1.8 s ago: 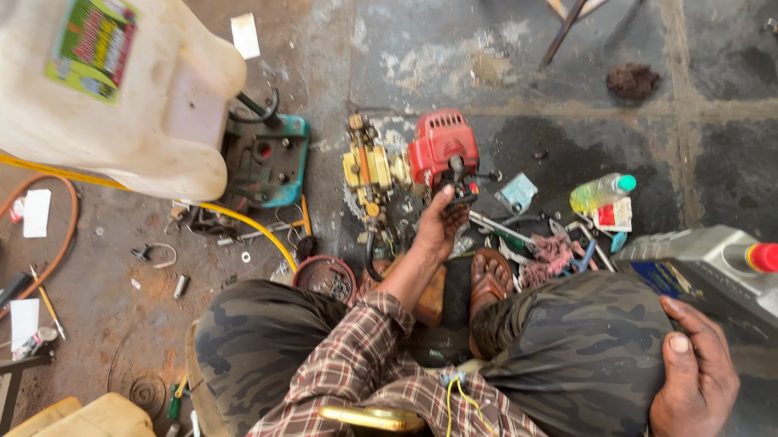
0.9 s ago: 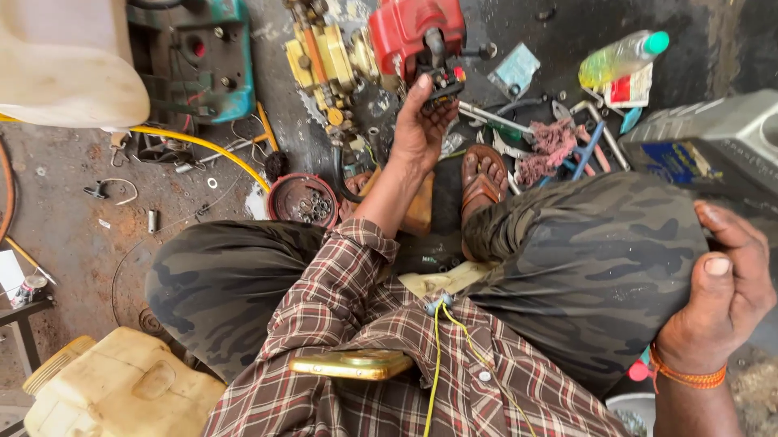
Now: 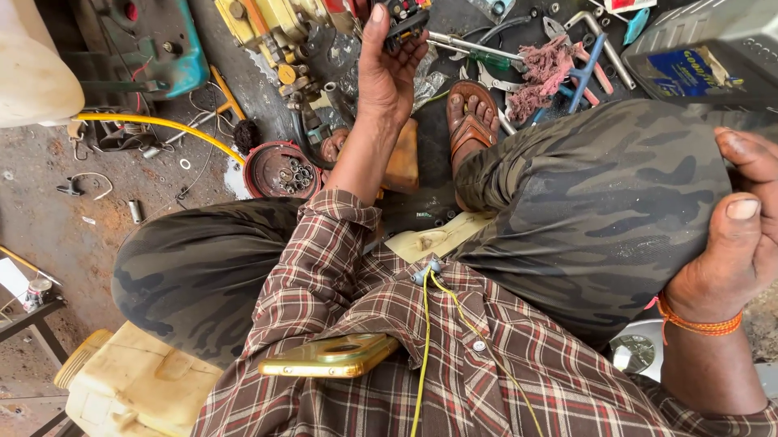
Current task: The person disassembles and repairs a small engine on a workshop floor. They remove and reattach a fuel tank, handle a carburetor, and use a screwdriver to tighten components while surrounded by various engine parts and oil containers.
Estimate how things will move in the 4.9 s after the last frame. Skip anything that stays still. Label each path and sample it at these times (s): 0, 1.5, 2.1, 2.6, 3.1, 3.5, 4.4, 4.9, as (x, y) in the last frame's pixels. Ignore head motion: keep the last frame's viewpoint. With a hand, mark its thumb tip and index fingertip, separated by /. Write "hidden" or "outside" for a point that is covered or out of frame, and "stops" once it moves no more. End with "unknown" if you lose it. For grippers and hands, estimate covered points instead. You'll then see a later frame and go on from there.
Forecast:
red engine with brass pump: (338, 10) (305, 77) (305, 77) (305, 77) (305, 77) (305, 77) (305, 77) outside
orange plastic fuel tank: (399, 158) (395, 143) (388, 157) (386, 173) (385, 152) (388, 166) (379, 145) (379, 145)
left hand: (377, 29)/(399, 12) (420, 207)/(408, 169) (382, 179)/(382, 157) (380, 202)/(381, 176) (380, 175)/(378, 146) (386, 178)/(384, 149) (428, 192)/(415, 151) (304, 0)/outside
right hand: (740, 202)/(718, 156) (763, 242)/(726, 189) (763, 304)/(744, 253) (755, 330)/(736, 268) (760, 263)/(732, 220) (765, 167)/(739, 141) (443, 15)/(401, 14) outside/(397, 6)

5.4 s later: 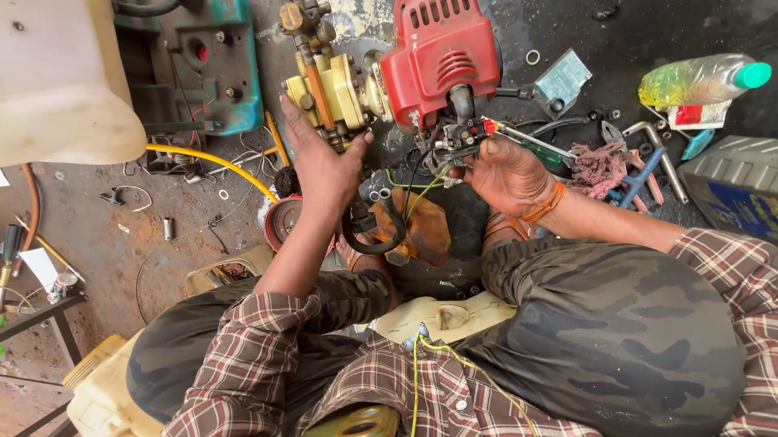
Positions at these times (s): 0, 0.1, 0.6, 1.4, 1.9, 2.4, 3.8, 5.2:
red engine with brass pump: (416, 73) (414, 72) (413, 70) (415, 74) (414, 76) (416, 77) (413, 81) (403, 102)
right hand: (489, 143)/(461, 133) (490, 143)/(460, 134) (488, 143)/(475, 140) (488, 140)/(460, 136) (487, 142)/(468, 137) (487, 141)/(484, 150) stops

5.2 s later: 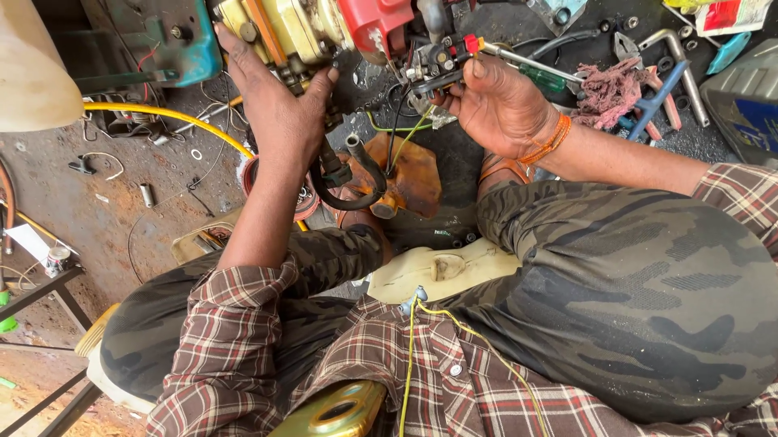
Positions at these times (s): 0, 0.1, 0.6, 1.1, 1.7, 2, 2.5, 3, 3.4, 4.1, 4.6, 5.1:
red engine with brass pump: (362, 27) (363, 25) (363, 19) (360, 12) (366, 8) (368, 6) (373, 3) (373, 3) outside (385, 20) (321, 24) (297, 29)
left hand: (326, 78)/(211, 32) (325, 77)/(212, 32) (327, 77)/(209, 26) (326, 76)/(208, 28) (329, 75)/(211, 26) (325, 76)/(209, 28) (556, 431)/(608, 362) (562, 431)/(602, 311) (337, 133)/(297, 105) (304, 117)/(315, 130) (277, 133)/(294, 140) (279, 142)/(287, 126)
right hand: (479, 69)/(469, 82) (480, 67)/(474, 84) (480, 71)/(453, 67) (476, 68)/(454, 67) (478, 70)/(472, 77) (480, 79)/(448, 80) (568, 32)/(551, 19) outside outside (447, 16)/outside (420, 57)/outside unknown

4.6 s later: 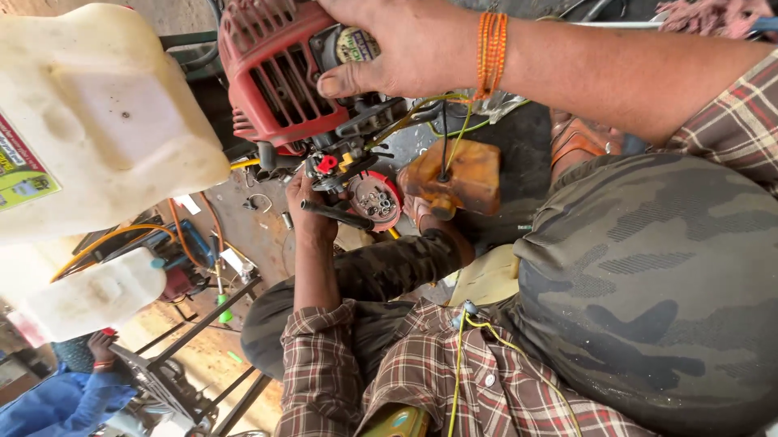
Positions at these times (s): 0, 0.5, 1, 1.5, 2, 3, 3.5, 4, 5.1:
red engine with brass pump: (298, 79) (304, 81) outside outside outside outside outside outside outside
silver toothed sprocket: hidden hidden (357, 105) (357, 105) (357, 105) (264, 87) (244, 70) (255, 93) (255, 93)
left hand: (311, 164)/(326, 166) (312, 171)/(319, 157) (293, 98)/(293, 76) outside outside (236, 100)/(245, 105) (224, 58)/(180, 63) outside (444, 5)/outside

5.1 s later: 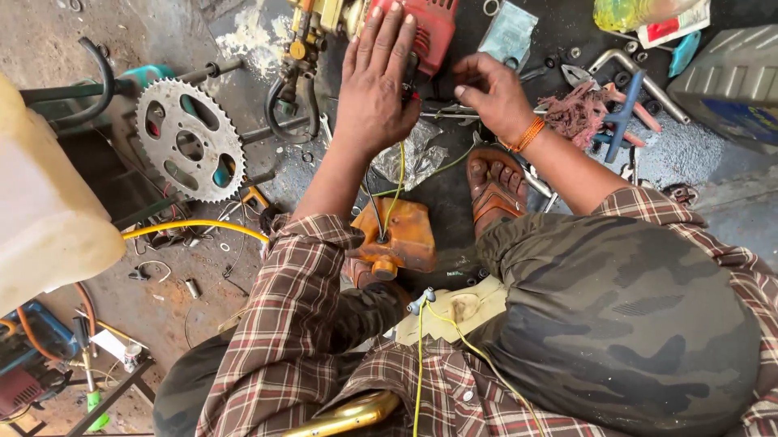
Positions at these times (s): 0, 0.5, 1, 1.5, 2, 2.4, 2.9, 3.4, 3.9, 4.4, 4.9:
red engine with brass pump: (395, 30) (401, 30) (400, 34) (399, 37) (419, 38) (443, 23) (444, 22) (423, 13) (424, 9) (424, 16) (448, 13)
black starter cord handle: hidden hidden hidden hidden hidden hidden hidden hidden (451, 83) (461, 178) (489, 251)
right hand: (459, 87)/(458, 69) (458, 96)/(455, 76) (450, 115)/(443, 97) (456, 126)/(456, 121) (514, 180)/(469, 167) outside outside (460, 231)/(458, 216) (445, 116)/(449, 101) (436, 177)/(443, 169) (477, 254)/(483, 243)

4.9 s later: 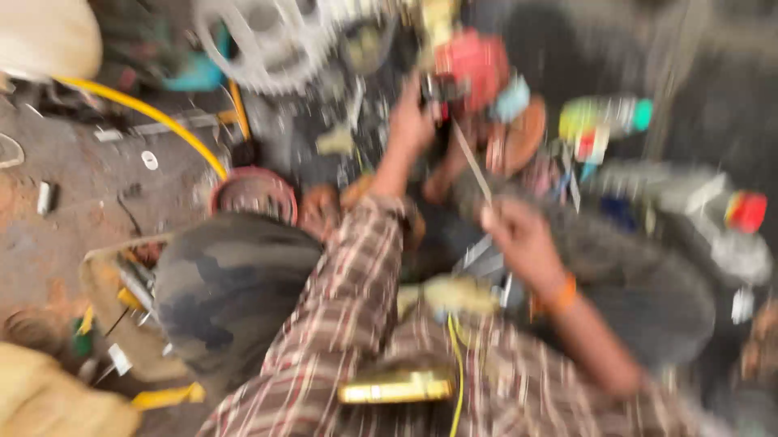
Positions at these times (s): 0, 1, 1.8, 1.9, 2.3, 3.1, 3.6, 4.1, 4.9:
red engine with brass pump: (462, 63) (447, 63) (453, 65) (453, 62) (428, 46) (461, 55) (458, 61) (460, 57) (449, 55)
black starter cord handle: (496, 216) (544, 176) (460, 128) (450, 121) (455, 122) (465, 126) (465, 129) (461, 122) (477, 119)
left hand: (432, 104)/(410, 68) (427, 106)/(403, 69) (432, 109)/(404, 72) (432, 108)/(404, 70) (423, 107)/(393, 71) (440, 111)/(413, 61) (442, 120)/(409, 64) (438, 119)/(412, 66) (434, 101)/(409, 78)
right hand: (488, 216)/(488, 212) (458, 113)/(447, 117) (459, 128)/(456, 126) (444, 125)/(442, 124) (452, 137)/(453, 129) (452, 133)/(454, 124) (454, 130)/(457, 121) (451, 131)/(455, 111) (476, 112)/(478, 106)

